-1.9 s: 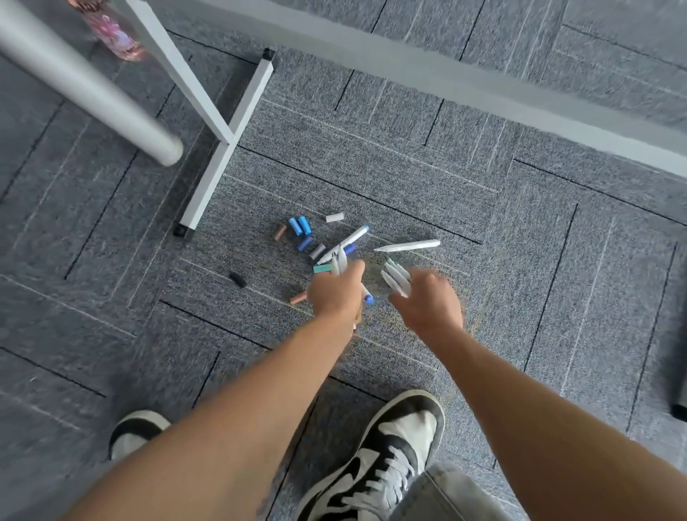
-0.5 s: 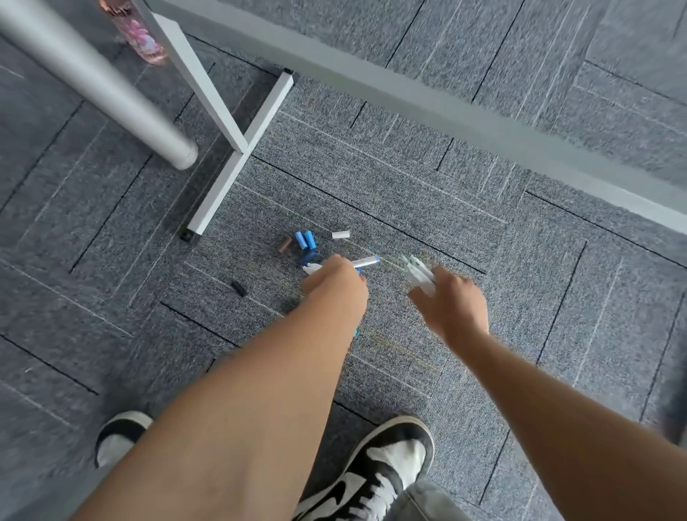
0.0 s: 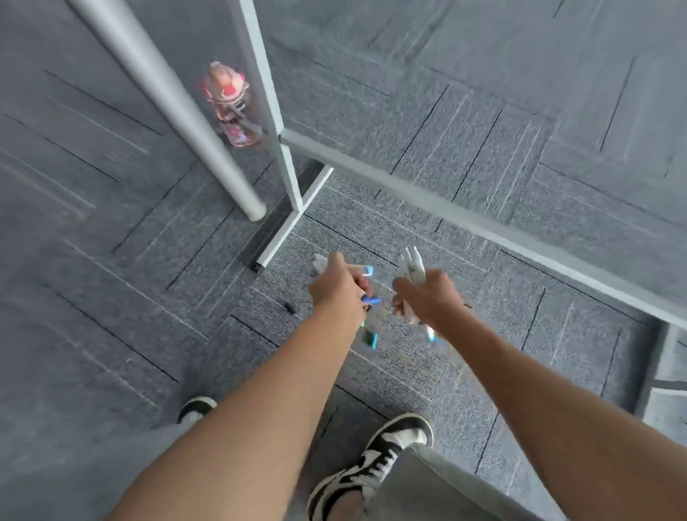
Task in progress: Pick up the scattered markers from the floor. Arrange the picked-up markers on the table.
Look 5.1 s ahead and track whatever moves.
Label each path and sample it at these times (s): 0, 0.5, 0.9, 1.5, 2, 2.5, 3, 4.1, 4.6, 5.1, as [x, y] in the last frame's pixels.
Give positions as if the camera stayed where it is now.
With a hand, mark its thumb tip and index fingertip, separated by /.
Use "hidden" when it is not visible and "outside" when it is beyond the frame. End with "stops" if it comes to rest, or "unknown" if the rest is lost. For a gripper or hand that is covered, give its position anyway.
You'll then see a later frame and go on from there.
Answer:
bunch of white markers (brown, black and blue ends): [335, 275] outside hidden hidden hidden hidden hidden hidden hidden hidden
bunch of white markers (green, teal and gray ends): [414, 274] [108, 72] hidden hidden hidden hidden hidden hidden hidden hidden
left hand: [342, 262]/[355, 274] outside unknown
right hand: [396, 286]/[401, 293] outside/[24, 168] unknown

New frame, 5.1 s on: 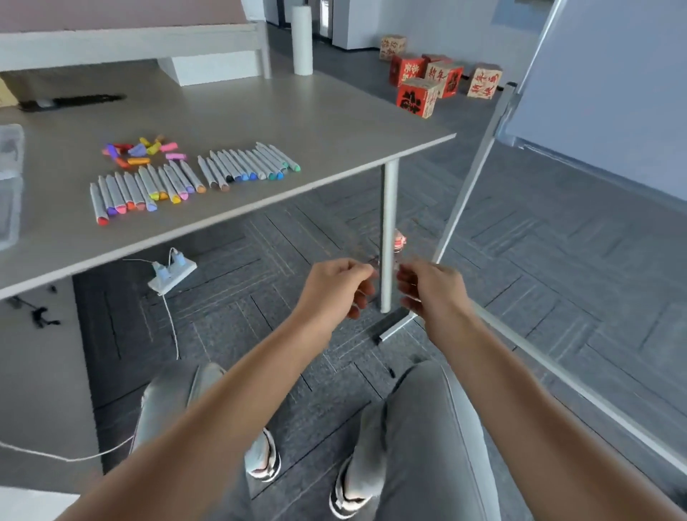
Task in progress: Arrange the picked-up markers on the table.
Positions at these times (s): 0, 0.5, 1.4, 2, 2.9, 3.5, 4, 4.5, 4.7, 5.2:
left hand: [365, 270]/[375, 280] [399, 344]/[408, 354] [411, 365]/[415, 368] [404, 376]/[395, 370] [403, 374]/[394, 369] [408, 379]/[410, 386] [423, 393]/[420, 391] [424, 385]/[428, 389] [431, 387]/[433, 392] [436, 389]/[431, 385]
right hand: [405, 267]/[399, 272] [454, 349]/[446, 349] [449, 394]/[446, 396] [443, 410]/[451, 414] [455, 411]/[451, 408] [451, 398]/[447, 401] [443, 399]/[446, 401] [448, 400]/[449, 402] [462, 400]/[457, 403] [467, 399]/[459, 393]

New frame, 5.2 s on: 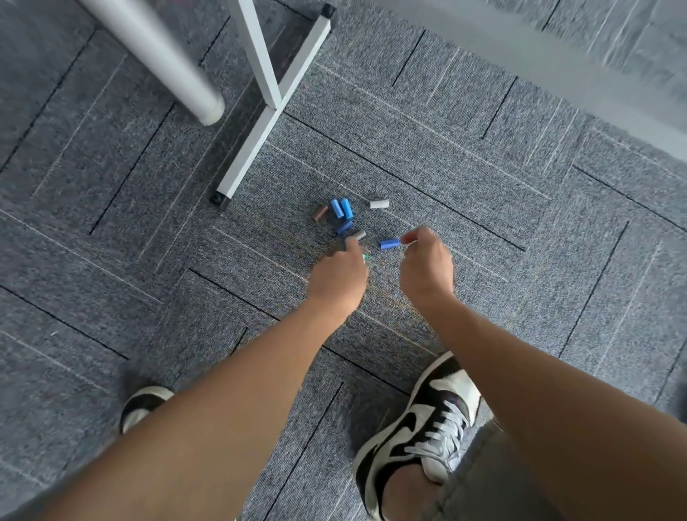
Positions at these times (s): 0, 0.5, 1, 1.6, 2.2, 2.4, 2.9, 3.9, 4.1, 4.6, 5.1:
mint green marker cap: [364, 258] [330, 251] hidden hidden hidden hidden hidden hidden hidden hidden hidden
left hand: [361, 255]/[351, 248] [335, 245]/[339, 245] [332, 239]/[339, 246] [363, 229]/[358, 236] [337, 235]/[346, 224] [321, 224]/[325, 227] [349, 227]/[333, 219] [305, 217]/[314, 207] [298, 209]/[301, 204] [320, 212]/[312, 202] [283, 200]/[287, 210]
right hand: [422, 249]/[407, 240] [384, 241]/[405, 238] [394, 240]/[389, 248] [410, 231]/[404, 234] [385, 210]/[395, 195] [382, 208]/[385, 201] [390, 211]/[393, 240] [344, 204]/[355, 207] [345, 204]/[354, 211] [366, 202]/[375, 215] [348, 200]/[349, 207]

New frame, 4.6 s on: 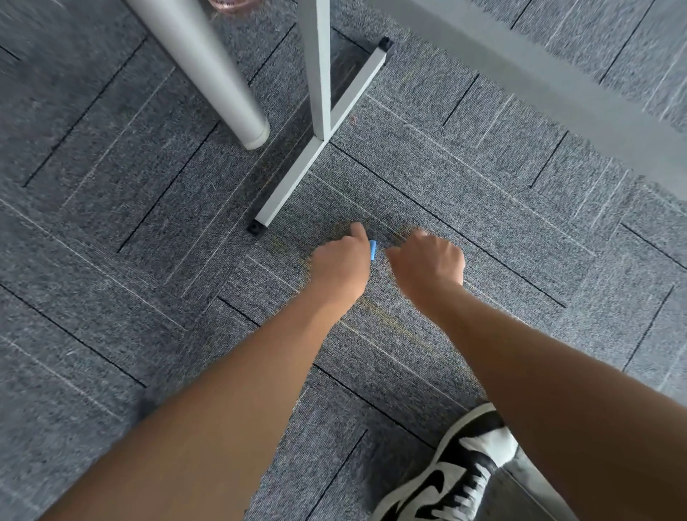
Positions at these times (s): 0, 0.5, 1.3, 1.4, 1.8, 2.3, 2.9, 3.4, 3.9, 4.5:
mint green marker cap: hidden hidden hidden [263, 314] outside hidden hidden hidden hidden hidden
light blue marker cap: [372, 250] [372, 250] [291, 239] [262, 235] hidden hidden hidden hidden hidden hidden
left hand: [360, 250]/[352, 239] [325, 237]/[330, 249] [269, 270]/[275, 286] [247, 269]/[251, 283] unknown
right hand: [408, 244]/[416, 259] [389, 240]/[389, 246] [345, 248]/[340, 269] [328, 238]/[323, 256] unknown

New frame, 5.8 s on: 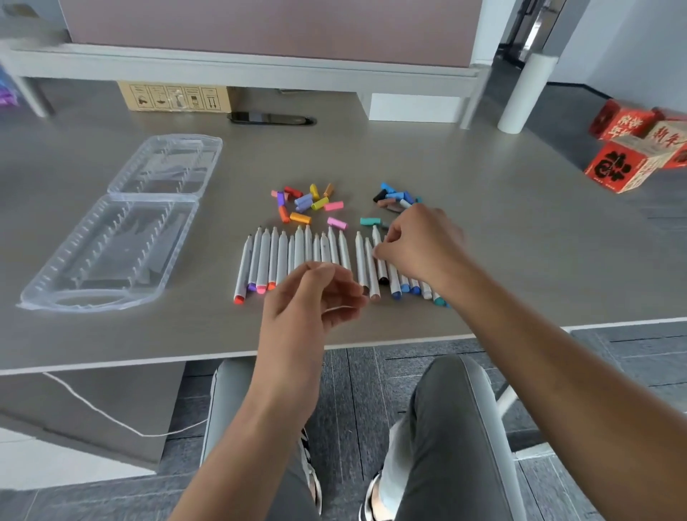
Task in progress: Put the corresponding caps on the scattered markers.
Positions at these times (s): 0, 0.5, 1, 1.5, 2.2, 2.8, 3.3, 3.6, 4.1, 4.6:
white marker with black end: [380, 259] [390, 226] [368, 220] [366, 215] [402, 235] [436, 247] [468, 261] [493, 266] [486, 283] [486, 283]
black marker cap: [380, 196] [380, 196] [380, 196] [375, 181] [408, 193] [442, 211] [477, 219] [491, 232] hidden hidden
left hand: [328, 275]/[352, 286] [371, 239]/[365, 232] [378, 228]/[367, 210] [368, 227]/[368, 203] [397, 245]/[413, 224] [433, 256]/[442, 248] [466, 265]/[484, 258] [438, 252]/[454, 258] [415, 256]/[427, 261] [406, 254]/[420, 261]
right hand: [385, 247]/[393, 252] [387, 218]/[401, 238] [397, 187]/[397, 187] [375, 190]/[383, 194] [410, 181]/[403, 179] [448, 205]/[440, 201] [476, 219]/[471, 212] [486, 226]/[486, 228] [448, 238]/[462, 245] [435, 238]/[464, 243]

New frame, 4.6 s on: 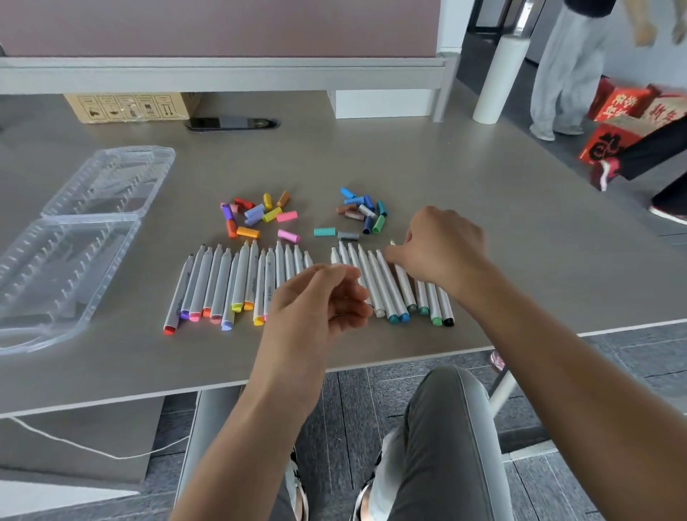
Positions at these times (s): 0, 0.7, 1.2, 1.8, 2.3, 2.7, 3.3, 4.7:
white marker with gray end: [403, 279] [335, 257] [323, 272] [367, 285] [373, 293] [383, 287] [395, 273] hidden
gray marker cap: [348, 235] [348, 235] [345, 208] [377, 224] [393, 244] [396, 251] [401, 235] hidden
left hand: [342, 274]/[359, 281] [345, 265]/[345, 258] [331, 281]/[335, 257] [374, 295]/[388, 272] [372, 307]/[392, 283] [382, 300]/[394, 283] [400, 285]/[413, 273] [319, 278]/[335, 285]
right hand: [392, 248]/[420, 253] [360, 214]/[352, 218] [347, 207]/[343, 208] [394, 226]/[372, 224] [402, 242]/[388, 241] [397, 240]/[390, 239] [403, 228]/[396, 221] [358, 246]/[372, 241]

